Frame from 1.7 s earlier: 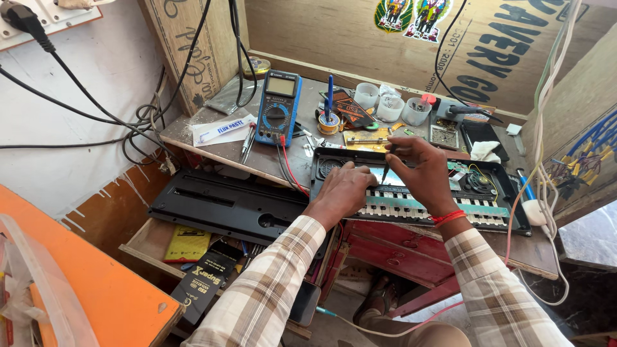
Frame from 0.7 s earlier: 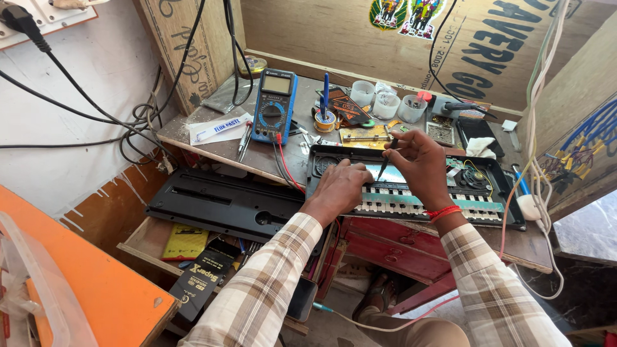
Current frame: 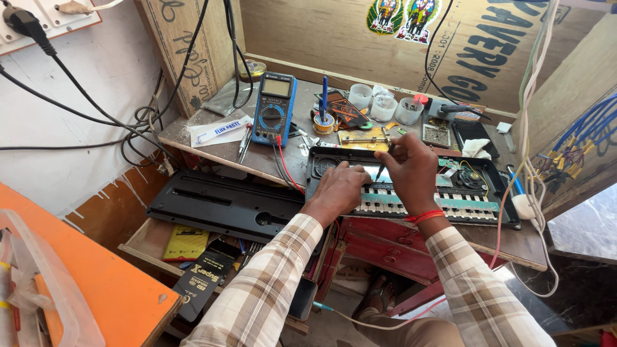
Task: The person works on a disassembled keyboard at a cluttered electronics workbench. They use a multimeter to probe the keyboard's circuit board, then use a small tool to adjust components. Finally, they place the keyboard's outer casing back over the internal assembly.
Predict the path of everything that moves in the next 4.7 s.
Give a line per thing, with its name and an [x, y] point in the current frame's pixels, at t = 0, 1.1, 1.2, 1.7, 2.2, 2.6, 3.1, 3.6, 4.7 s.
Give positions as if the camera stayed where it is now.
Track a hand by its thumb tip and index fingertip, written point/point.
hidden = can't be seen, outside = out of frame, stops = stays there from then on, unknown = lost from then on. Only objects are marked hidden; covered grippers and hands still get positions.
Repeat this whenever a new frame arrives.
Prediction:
small black screwdriver: [384, 164] [420, 134] hidden hidden hidden hidden hidden [307, 234] [460, 227]
left hand: [355, 190]/[370, 183] [350, 184]/[373, 170] [343, 178]/[360, 161] [248, 238]/[250, 231] [242, 243]/[245, 238] [266, 241]/[266, 219] [266, 237]/[266, 218] [289, 238]/[289, 228] [426, 228]/[422, 229]
right hand: [378, 152]/[394, 148] [408, 135]/[418, 128] [399, 147]/[401, 136] [297, 259]/[300, 260] [284, 264]/[288, 257] [300, 259]/[287, 243] [298, 259]/[304, 255] [296, 239]/[297, 233] [431, 233]/[427, 228]

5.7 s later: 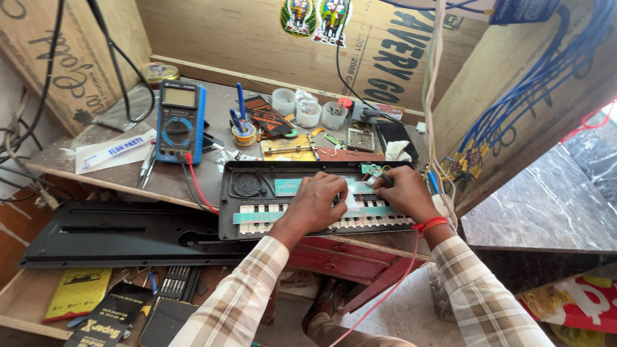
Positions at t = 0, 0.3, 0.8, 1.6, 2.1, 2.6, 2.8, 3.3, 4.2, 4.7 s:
small black screwdriver: [385, 180] [386, 175] [383, 173] [380, 175] [389, 156] [406, 158] [402, 163] [401, 165] [401, 166] [384, 173]
right hand: [377, 192]/[376, 186] [377, 193]/[375, 189] [376, 192]/[376, 189] [377, 191]/[378, 187] [387, 164]/[377, 157] [395, 162]/[410, 151] [393, 166]/[407, 157] [391, 166]/[404, 159] [391, 167]/[403, 160] [379, 173]/[385, 155]

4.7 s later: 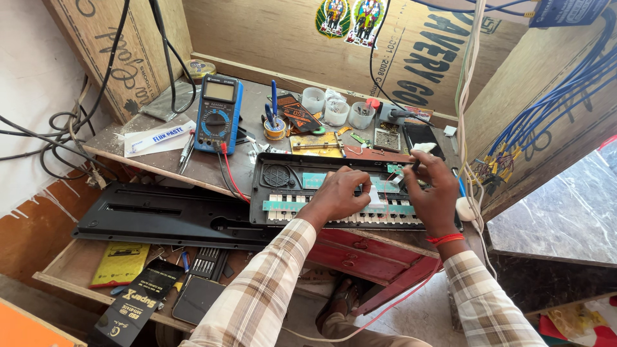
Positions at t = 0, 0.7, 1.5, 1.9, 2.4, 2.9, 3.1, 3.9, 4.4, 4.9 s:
small black screwdriver: [411, 171] [406, 177] [401, 179] [405, 178] [406, 178] [406, 176] [408, 176] [406, 179] [411, 178] [412, 176]
right hand: [406, 170]/[413, 153] [410, 163]/[418, 160] [403, 162]/[409, 160] [406, 160]/[418, 156] [407, 164]/[418, 161] [409, 166]/[414, 157] [408, 165]/[417, 160] [407, 161]/[416, 163] [415, 156]/[430, 158] [414, 161]/[429, 162]

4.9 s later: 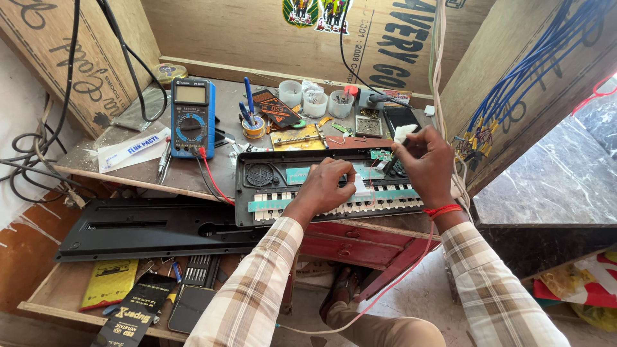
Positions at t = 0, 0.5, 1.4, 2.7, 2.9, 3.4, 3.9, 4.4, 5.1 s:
small black screwdriver: [393, 159] [391, 159] [393, 156] [395, 160] [399, 159] [409, 157] [418, 156] [422, 266] hidden
left hand: [351, 185]/[348, 182] [351, 184]/[349, 182] [352, 185]/[348, 183] [351, 185]/[347, 184] [350, 185]/[347, 184] [350, 186]/[347, 184] [350, 185]/[346, 183] [353, 187]/[350, 182] [334, 305]/[328, 304]
right hand: [394, 143]/[409, 143] [389, 142]/[402, 139] [394, 145]/[402, 142] [393, 143]/[410, 143] [400, 141]/[416, 141] [404, 145]/[422, 146] [408, 154]/[426, 151] [440, 237]/[436, 229] [346, 293]/[345, 297]

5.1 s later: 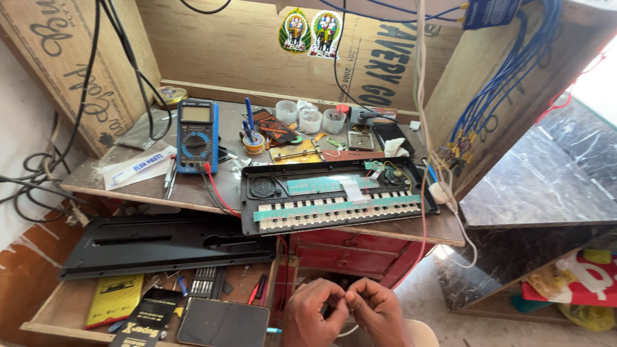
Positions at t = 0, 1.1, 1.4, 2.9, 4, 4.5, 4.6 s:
black plastic keyboard back cover: [171, 244] [171, 244] [171, 244] [171, 244] [165, 250] [143, 274] [145, 278]
left hand: [342, 302]/[336, 302] [329, 309]/[324, 306] [311, 300]/[309, 298] [205, 265]/[215, 262] [217, 270]/[209, 260] [217, 281]/[204, 270] [222, 285]/[205, 270]
right hand: [350, 294]/[350, 298] [345, 306]/[342, 313] [343, 313]/[342, 313] [343, 319]/[343, 320] [339, 324]/[340, 325] stops

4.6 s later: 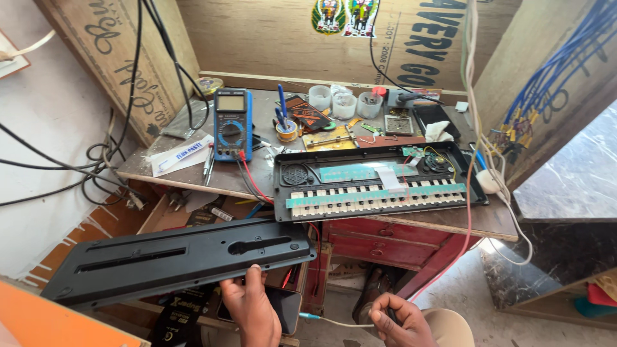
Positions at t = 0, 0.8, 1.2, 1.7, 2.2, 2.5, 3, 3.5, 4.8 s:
small black screwdriver: [392, 315] [413, 324] [425, 328] [460, 343] [477, 336] hidden hidden hidden hidden
black plastic keyboard back cover: [185, 258] [238, 284] [268, 288] [308, 285] [329, 214] [372, 180] [388, 176] [365, 178] [361, 175]
left hand: [255, 268]/[240, 253] [317, 302]/[287, 279] [353, 318]/[322, 294] [390, 330]/[362, 295] [410, 252]/[403, 237] [446, 216]/[444, 210] [461, 224]/[461, 219] [436, 224]/[429, 233] [282, 222]/[268, 202]
right hand: [374, 314]/[375, 316] [392, 322]/[392, 325] [405, 324]/[406, 328] [464, 289]/[466, 279] [483, 290]/[472, 280] [467, 281]/[473, 257] [454, 226]/[461, 134] [408, 235]/[385, 134] [404, 205]/[359, 138]

